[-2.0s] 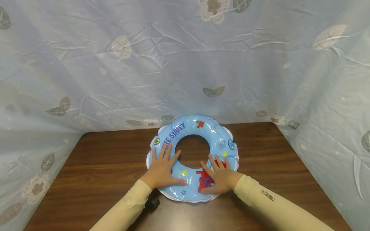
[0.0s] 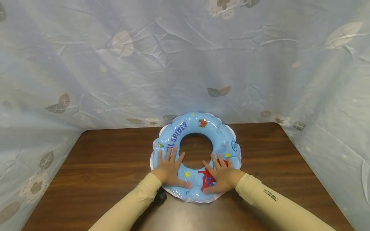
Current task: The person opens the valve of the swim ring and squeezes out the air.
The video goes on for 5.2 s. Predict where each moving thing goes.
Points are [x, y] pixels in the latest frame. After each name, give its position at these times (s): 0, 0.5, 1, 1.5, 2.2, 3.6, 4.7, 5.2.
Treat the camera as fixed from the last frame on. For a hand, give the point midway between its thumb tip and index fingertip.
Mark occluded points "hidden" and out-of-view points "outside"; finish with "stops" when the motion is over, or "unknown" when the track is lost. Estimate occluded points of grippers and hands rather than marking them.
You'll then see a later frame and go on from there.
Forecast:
left hand: [187, 168] [188, 167] [188, 168] [188, 168] [185, 166] [189, 176] [187, 179] [187, 179]

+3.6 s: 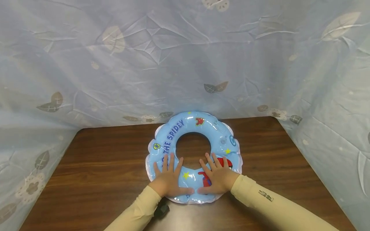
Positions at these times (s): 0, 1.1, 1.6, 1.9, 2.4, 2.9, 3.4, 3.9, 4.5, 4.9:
right hand: [198, 174] [206, 174] [206, 174] [205, 175] [206, 175] [215, 168] [210, 166] [208, 169] stops

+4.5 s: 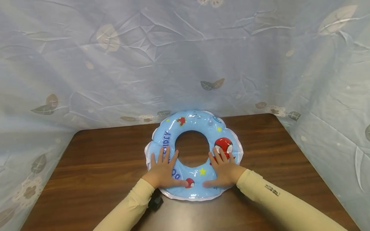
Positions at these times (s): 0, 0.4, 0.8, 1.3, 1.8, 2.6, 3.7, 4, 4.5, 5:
blue Spider-Man inflatable swim ring: [193, 154] [193, 154] [193, 154] [194, 154] [192, 162] [195, 165] stops

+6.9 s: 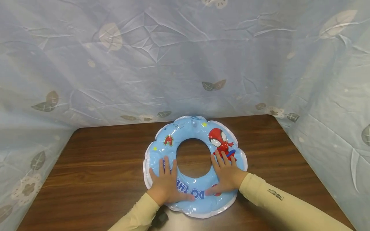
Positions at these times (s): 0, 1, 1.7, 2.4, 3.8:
blue Spider-Man inflatable swim ring: [195, 165] [195, 165] [196, 172] stops
right hand: [208, 172] [207, 172] [208, 179] [209, 152] [202, 149]

